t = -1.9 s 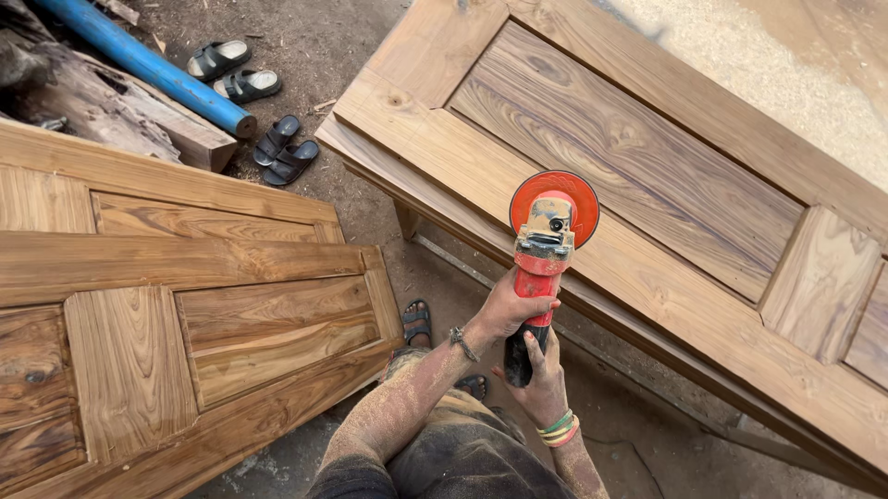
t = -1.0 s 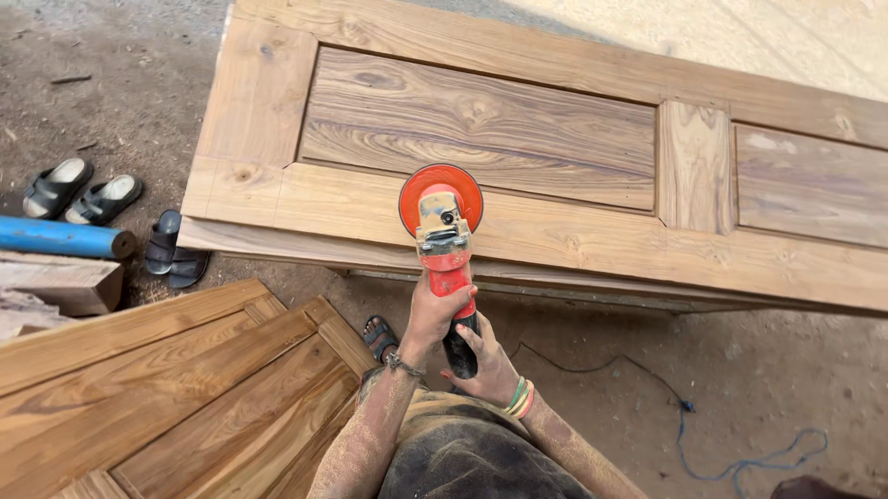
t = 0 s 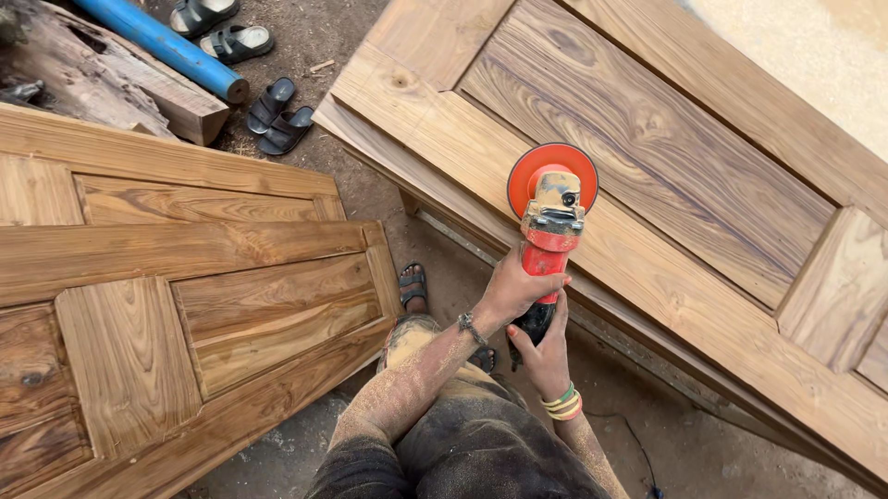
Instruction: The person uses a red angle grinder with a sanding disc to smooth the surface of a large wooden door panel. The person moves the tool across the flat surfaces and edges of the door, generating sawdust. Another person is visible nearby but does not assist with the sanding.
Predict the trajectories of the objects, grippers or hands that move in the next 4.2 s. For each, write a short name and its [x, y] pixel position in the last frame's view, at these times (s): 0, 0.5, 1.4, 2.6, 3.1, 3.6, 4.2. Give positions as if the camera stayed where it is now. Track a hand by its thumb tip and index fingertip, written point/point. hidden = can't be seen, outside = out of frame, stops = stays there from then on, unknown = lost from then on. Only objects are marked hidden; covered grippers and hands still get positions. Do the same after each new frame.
red angle grinder with sanding disc: [549, 237] [481, 122] [462, 99] [453, 85] [479, 99] [473, 109] [463, 96]
left hand: [564, 281]/[551, 254] [504, 157]/[494, 158] [494, 124]/[475, 127] [487, 109]/[472, 114] [508, 127]/[493, 131] [497, 140]/[484, 138] [492, 124]/[472, 122]
right hand: [510, 329]/[559, 287] [468, 216]/[509, 163] [458, 175]/[479, 135] [455, 167]/[474, 124] [470, 180]/[499, 135] [456, 190]/[481, 156] [464, 179]/[496, 133]

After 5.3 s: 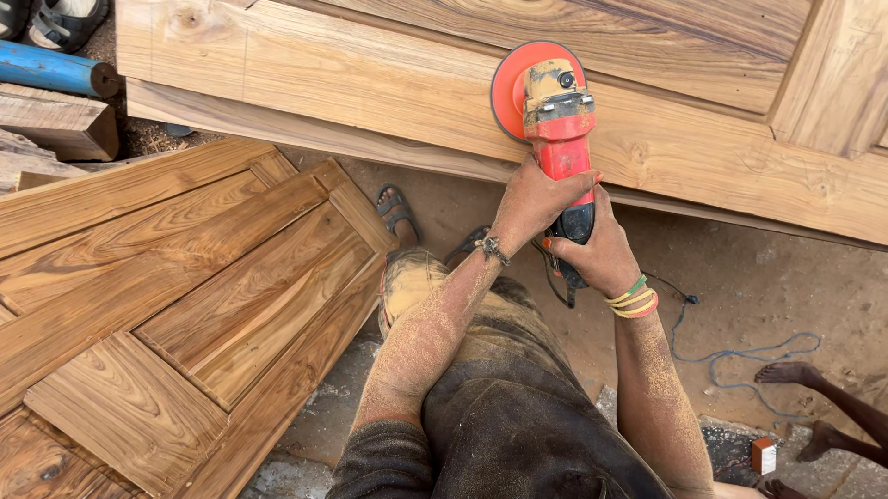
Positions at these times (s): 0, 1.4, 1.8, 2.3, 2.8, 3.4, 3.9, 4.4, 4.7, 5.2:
red angle grinder with sanding disc: [561, 133] [381, 94] [255, 84] [459, 127] [704, 145] [814, 203] [644, 161] [608, 176] [746, 205] [873, 233]
left hand: [598, 178]/[563, 158] [419, 133]/[399, 128] [309, 114]/[305, 111] [504, 157]/[483, 156] [740, 187]/[704, 175] [831, 252]/[769, 224] [672, 205]/[631, 184] [647, 212]/[619, 210] [791, 245]/[750, 233] outside/[837, 252]
right hand: [549, 239]/[582, 181] [397, 210]/[428, 143] [316, 200]/[333, 120] [485, 237]/[509, 164] [684, 245]/[708, 202] [758, 278]/[786, 248] [622, 258]/[642, 220] [627, 282]/[642, 220] [757, 310]/[764, 255] [837, 326]/[867, 290]

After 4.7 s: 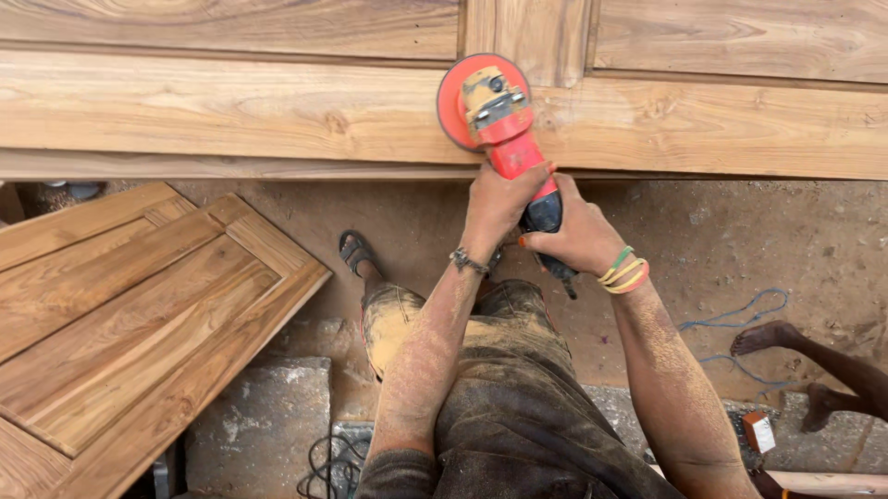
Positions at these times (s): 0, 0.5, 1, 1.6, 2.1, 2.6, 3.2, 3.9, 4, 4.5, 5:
red angle grinder with sanding disc: [504, 133] [661, 149] [675, 141] [381, 128] [466, 139] [762, 141] outside [500, 139] [459, 144] [655, 142] [703, 153]
left hand: [550, 166]/[528, 164] [701, 197]/[648, 178] [704, 194]/[672, 185] [422, 159]/[410, 162] [511, 171]/[486, 170] [807, 181]/[760, 165] outside/[876, 213] [547, 167]/[513, 160] [505, 169]/[480, 169] [700, 183]/[667, 176] [734, 203]/[680, 187]
right hand: [529, 241]/[548, 186] [644, 254]/[672, 211] [642, 237]/[662, 205] [405, 232]/[426, 178] [500, 243]/[519, 184] [746, 246]/[775, 201] [863, 259]/outside [527, 237]/[542, 186] [495, 241]/[510, 185] [654, 246]/[677, 210] [672, 248]/[692, 214]

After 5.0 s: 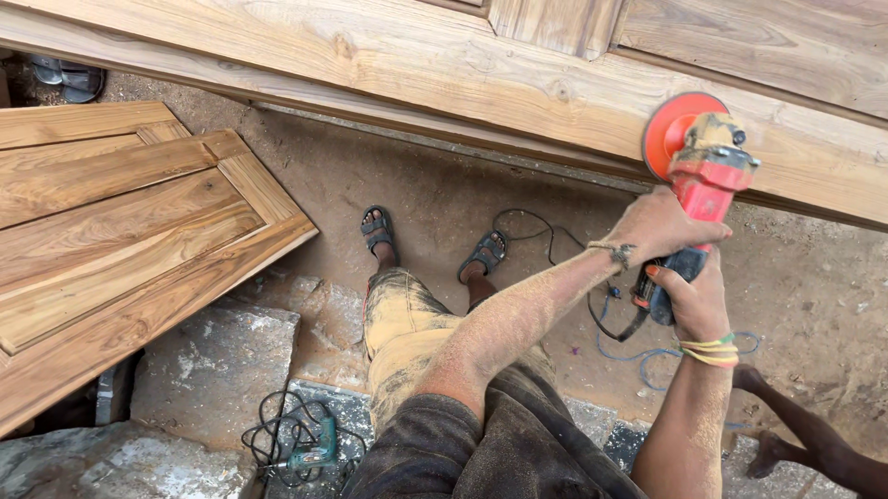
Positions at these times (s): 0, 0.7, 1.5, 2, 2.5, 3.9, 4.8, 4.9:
red angle grinder with sanding disc: [703, 182] [330, 99] [561, 162] [723, 220] [660, 174] [587, 166] [487, 117] [514, 119]
left hand: [725, 237]/[673, 214] [367, 134]/[356, 131] [590, 211]/[562, 191] [746, 275]/[705, 241] [681, 229]/[643, 205] [618, 217]/[590, 201] [524, 154]/[501, 146] [549, 162]/[524, 150]
right hand: [656, 271]/[681, 241] [351, 212]/[384, 167] [542, 267]/[581, 227] [671, 308]/[706, 275] [614, 265]/[639, 234] [568, 268]/[600, 237] [495, 229]/[523, 178] [518, 232]/[546, 187]

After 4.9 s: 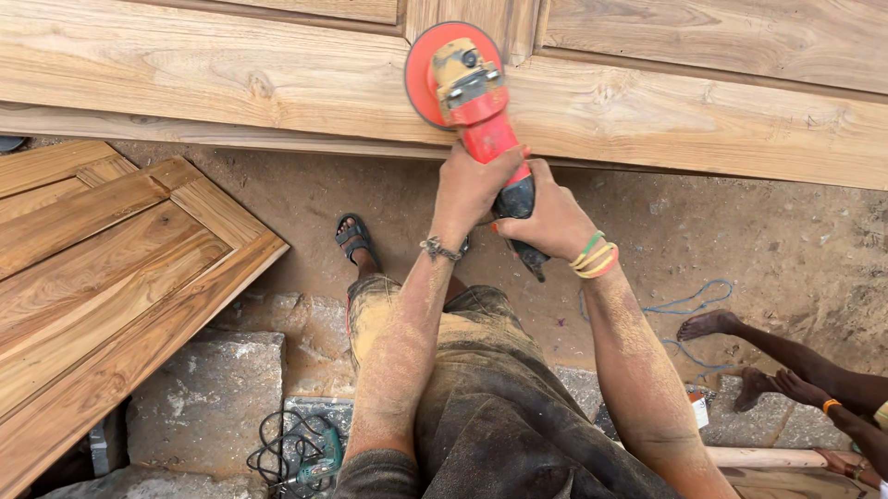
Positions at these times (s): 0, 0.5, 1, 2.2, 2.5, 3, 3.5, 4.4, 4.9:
red angle grinder with sanding disc: [479, 112] [603, 124] [711, 169] [355, 159] [452, 141] [171, 29] outside outside outside
left hand: [521, 152]/[494, 142] [643, 169]/[604, 153] [736, 225]/[683, 194] [386, 210]/[373, 183] [479, 207]/[442, 172] [232, 86]/[221, 69] outside outside outside/[11, 35]
right hand: [501, 228]/[522, 176] [596, 233]/[622, 193] [662, 260]/[679, 221] [373, 272]/[396, 228] [416, 258]/[452, 203] [193, 182]/[213, 103] outside outside outside/[2, 34]

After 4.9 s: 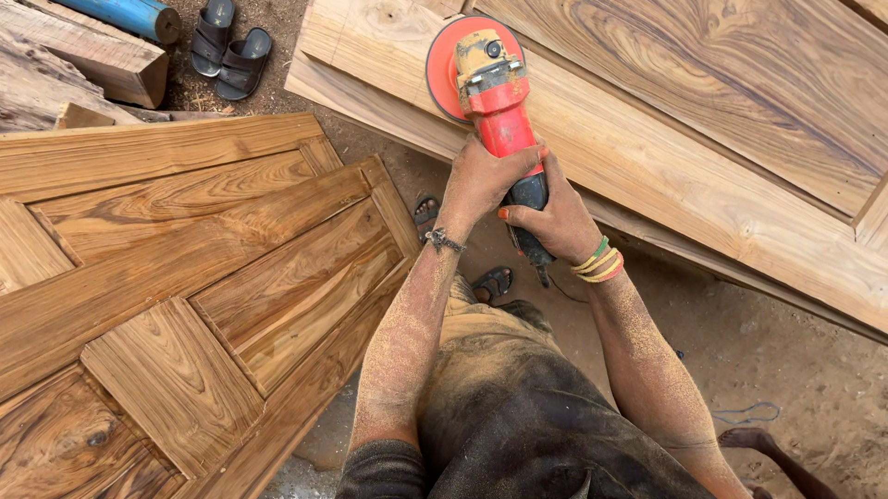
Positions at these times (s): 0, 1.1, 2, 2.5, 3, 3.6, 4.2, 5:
red angle grinder with sanding disc: [497, 104] [760, 268] [555, 171] [389, 83] [413, 113] [448, 150] [613, 202] [692, 225]
left hand: [538, 152]/[517, 141] [771, 322]/[721, 290] [583, 229]/[544, 203] [438, 122]/[418, 120] [459, 157]/[438, 148] [495, 196]/[476, 182] [653, 254]/[605, 226] [710, 283]/[654, 243]
right hand: [503, 213]/[526, 146] [716, 334]/[739, 306] [532, 266]/[555, 220] [415, 188]/[428, 126] [437, 212]/[448, 159] [467, 247]/[480, 190] [605, 300]/[628, 243] [649, 309]/[671, 269]

